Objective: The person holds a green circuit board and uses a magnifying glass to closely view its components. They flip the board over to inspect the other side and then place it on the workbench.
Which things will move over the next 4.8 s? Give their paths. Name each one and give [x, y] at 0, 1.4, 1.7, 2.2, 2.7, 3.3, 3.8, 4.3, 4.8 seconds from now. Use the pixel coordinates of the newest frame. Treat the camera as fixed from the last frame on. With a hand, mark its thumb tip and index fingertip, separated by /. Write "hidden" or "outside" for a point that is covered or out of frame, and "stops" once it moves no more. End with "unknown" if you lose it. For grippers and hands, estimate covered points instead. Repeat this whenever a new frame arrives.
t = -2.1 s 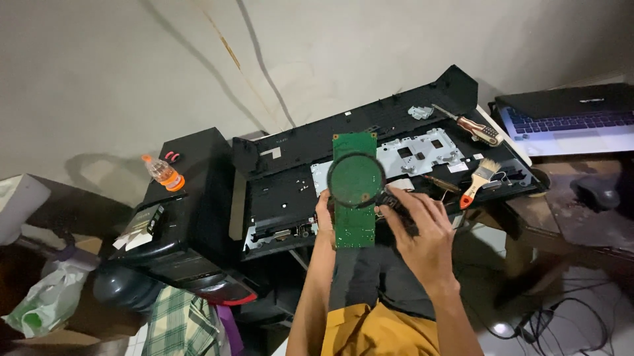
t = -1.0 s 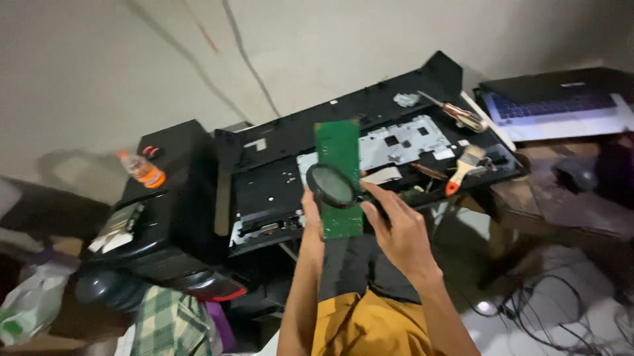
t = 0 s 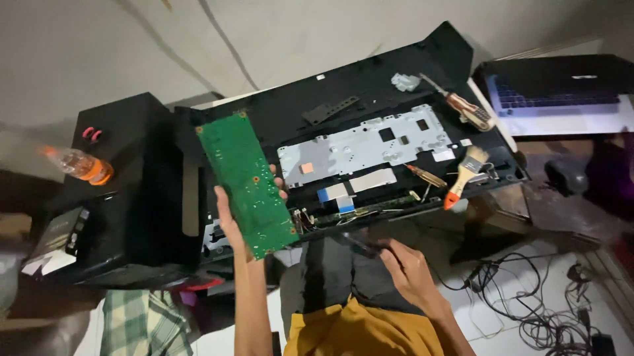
green circuit board: [248, 185] [293, 150] [298, 151] [303, 141] [307, 143] [308, 145] [309, 143] [319, 149] [312, 150]
black magnifying glass: [366, 246] [406, 156] [400, 156] stops
left hand: [218, 189]/[252, 159] [306, 172]/[288, 126] [308, 172]/[298, 125] [317, 162]/[298, 125] [299, 166]/[301, 170] [300, 171]/[297, 166] [294, 162]/[298, 169] [276, 155]/[273, 165] [278, 158]/[276, 160]
right hand: [384, 254]/[377, 249] [414, 166]/[420, 155] [373, 141]/[371, 128] [352, 138]/[343, 135] [358, 154]/[350, 145] [359, 158]/[353, 155] [360, 160]/[355, 158] [372, 168]/[368, 157] [363, 160]/[360, 150]

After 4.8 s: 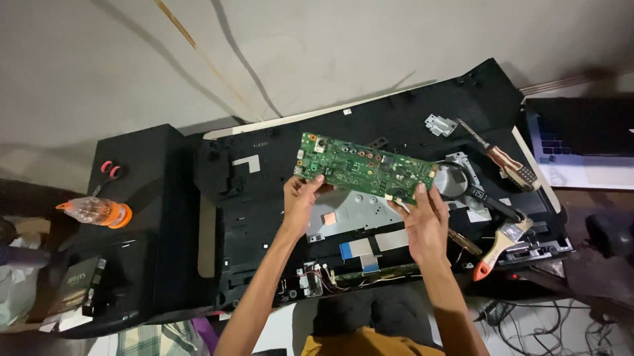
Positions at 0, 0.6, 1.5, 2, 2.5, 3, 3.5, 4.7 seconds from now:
green circuit board: [366, 170] [368, 171] [368, 170] [351, 171] [325, 180] [301, 179] [302, 161] [255, 159]
left hand: [327, 178]/[324, 178] [336, 176]/[312, 202] [327, 175]/[324, 186] [310, 164]/[310, 182] [283, 166]/[331, 153] [259, 156]/[315, 143] [264, 136]/[322, 129] [228, 141]/[259, 122]
right hand: [422, 188]/[420, 174] [421, 190]/[422, 182] [422, 184]/[431, 176] [398, 201]/[410, 174] [362, 238]/[361, 208] [373, 223]/[369, 206] [376, 220]/[371, 217] [396, 206]/[386, 215]

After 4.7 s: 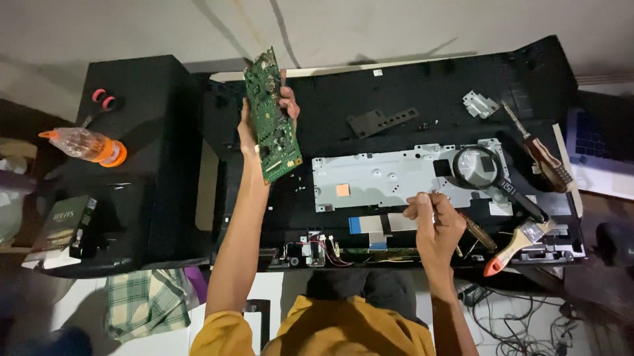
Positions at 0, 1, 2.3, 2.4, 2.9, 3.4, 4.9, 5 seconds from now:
green circuit board: [272, 117] [359, 166] [368, 172] [371, 172] [375, 180] [378, 178] stops
left hand: [245, 90]/[283, 73] [339, 114]/[388, 129] [350, 144]/[374, 155] [353, 144]/[380, 149] [362, 155]/[391, 148] [369, 163]/[391, 144] [380, 159]/[368, 150] [383, 154]/[381, 149]
right hand: [424, 193]/[409, 201] [396, 186]/[393, 179] [400, 183]/[394, 177] [401, 183]/[394, 178] [410, 182]/[399, 187] [394, 187]/[396, 183] [401, 179]/[406, 176] [401, 180]/[406, 176]

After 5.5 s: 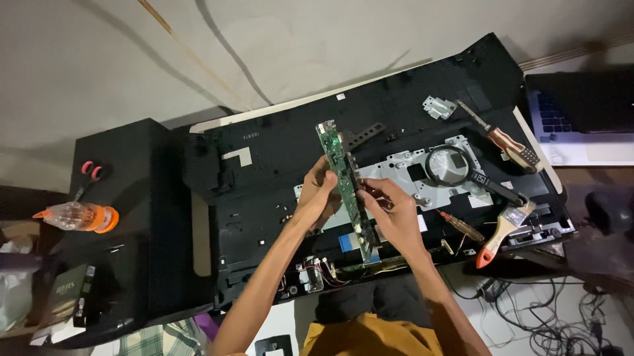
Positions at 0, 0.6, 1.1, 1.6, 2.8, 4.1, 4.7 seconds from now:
green circuit board: [347, 188] [380, 178] [379, 185] [381, 183] [318, 176] [297, 166] [308, 170]
left hand: [340, 171]/[338, 154] [352, 178]/[346, 155] [345, 169]/[346, 165] [360, 187]/[353, 158] [268, 156]/[332, 140] [250, 154]/[301, 130] [263, 158]/[309, 135]
right hand: [365, 193]/[362, 184] [393, 209]/[391, 192] [389, 205]/[387, 191] [384, 196]/[379, 187] [377, 189]/[373, 202] [356, 200]/[350, 194] [328, 220]/[346, 175]

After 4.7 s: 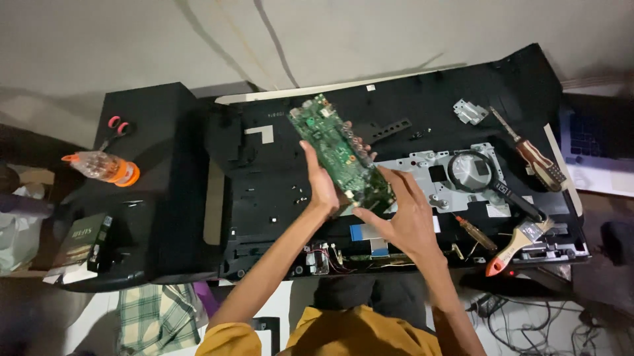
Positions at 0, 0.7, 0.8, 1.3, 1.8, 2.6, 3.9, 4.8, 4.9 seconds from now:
green circuit board: [342, 155] [335, 138] [322, 137] [297, 142] [297, 145] [302, 147] [303, 154] stops
left hand: [297, 137]/[345, 121] [270, 183]/[313, 174] [257, 203]/[294, 199] [223, 218]/[236, 204] [211, 219]/[220, 203] [269, 205]/[269, 194] [330, 250]/[333, 245] [357, 260]/[355, 259] [355, 263]/[349, 258]
right hand: [353, 208]/[378, 166] [343, 186]/[372, 146] [333, 181]/[360, 139] [308, 178]/[328, 137] [308, 177]/[328, 139] [330, 171]/[335, 147] [394, 250]/[392, 245] [391, 259]/[391, 264] [391, 260]/[391, 263]

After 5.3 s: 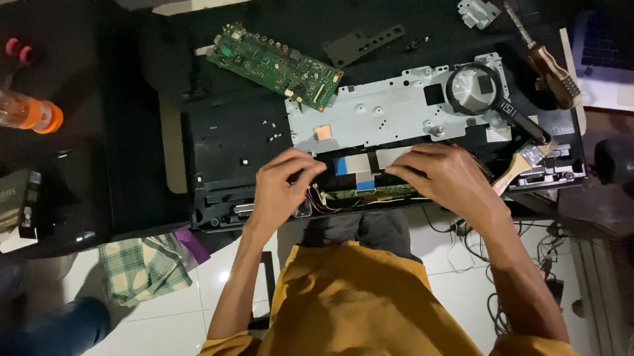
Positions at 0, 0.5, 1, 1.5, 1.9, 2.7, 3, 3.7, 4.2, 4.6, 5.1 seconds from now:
left hand: [319, 164]/[324, 171] [291, 150]/[280, 155] [327, 211]/[325, 191] [335, 198]/[333, 194] [348, 195]/[343, 194] [349, 199]/[349, 192] [349, 199]/[347, 190] [353, 199]/[349, 187] [357, 199]/[345, 189] [340, 196]/[342, 186] [352, 197]/[350, 192]
right hand: [394, 173]/[397, 171] [390, 186]/[393, 185] [390, 191]/[401, 190] [388, 190]/[398, 191] [379, 196]/[391, 195] [380, 195]/[387, 192] [381, 197]/[387, 190] [379, 196]/[384, 191] [366, 195]/[376, 191] [366, 193]/[371, 191] [447, 182]/[446, 181]

